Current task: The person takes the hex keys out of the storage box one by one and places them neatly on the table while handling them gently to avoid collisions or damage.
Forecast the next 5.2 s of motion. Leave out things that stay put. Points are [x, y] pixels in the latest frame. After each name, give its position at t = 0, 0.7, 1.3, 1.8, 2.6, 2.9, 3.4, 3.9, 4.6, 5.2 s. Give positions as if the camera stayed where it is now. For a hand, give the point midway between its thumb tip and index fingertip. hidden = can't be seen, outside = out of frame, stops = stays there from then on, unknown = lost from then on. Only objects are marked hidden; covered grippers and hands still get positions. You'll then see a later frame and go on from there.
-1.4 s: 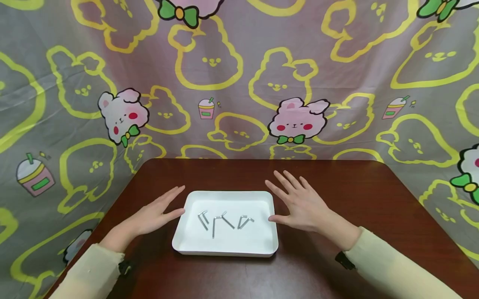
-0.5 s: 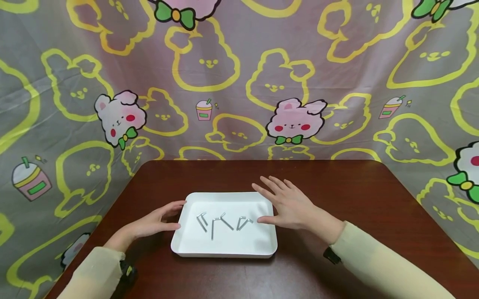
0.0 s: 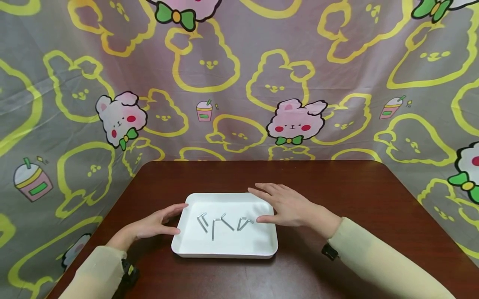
right hand: [253, 205] [247, 203] [243, 207] [243, 215] [249, 224] stops

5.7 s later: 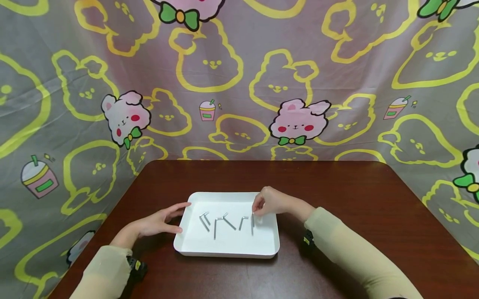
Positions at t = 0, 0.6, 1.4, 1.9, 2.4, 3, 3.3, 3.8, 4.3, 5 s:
silver L-shaped hex key: [253, 221] [262, 206] [284, 196] [289, 196] [289, 203] [288, 209] stops
right hand: [254, 215] [262, 203] [284, 192] [289, 193] [290, 199] [289, 204] [289, 204] [289, 205] [288, 202] [284, 187]

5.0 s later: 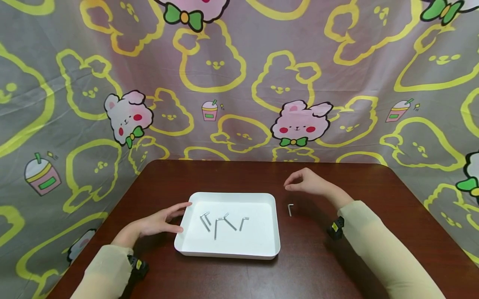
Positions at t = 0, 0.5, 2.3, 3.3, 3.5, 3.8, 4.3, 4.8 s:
right hand: [285, 188] [277, 185] [247, 208] [244, 220] stops

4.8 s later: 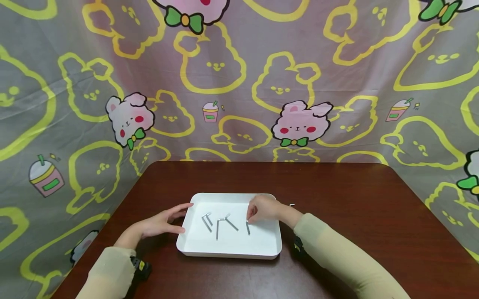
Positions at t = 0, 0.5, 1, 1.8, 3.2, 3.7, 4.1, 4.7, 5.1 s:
silver L-shaped hex key: [248, 228] [248, 228] [248, 228] [247, 226] [261, 213] [269, 206] [276, 204] [287, 200] [295, 199]
right hand: [248, 222] [248, 222] [249, 222] [249, 221] [262, 208] [270, 201] [277, 199] [289, 196] [296, 195]

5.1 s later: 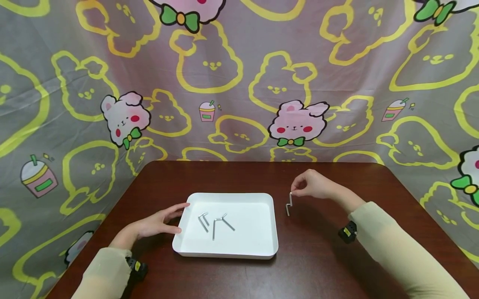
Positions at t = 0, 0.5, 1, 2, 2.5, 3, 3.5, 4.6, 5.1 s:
silver L-shaped hex key: [291, 199] [296, 199] [301, 201] [299, 211] stops
right hand: [292, 195] [299, 195] [303, 197] [302, 206] [299, 206] [298, 206] [298, 206] [293, 196] [285, 190]

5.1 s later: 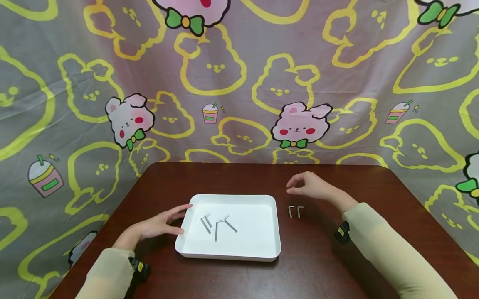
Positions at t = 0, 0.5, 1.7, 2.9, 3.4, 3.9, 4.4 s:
right hand: [287, 192] [276, 187] [241, 198] [225, 214] [228, 220] [226, 223] [226, 223]

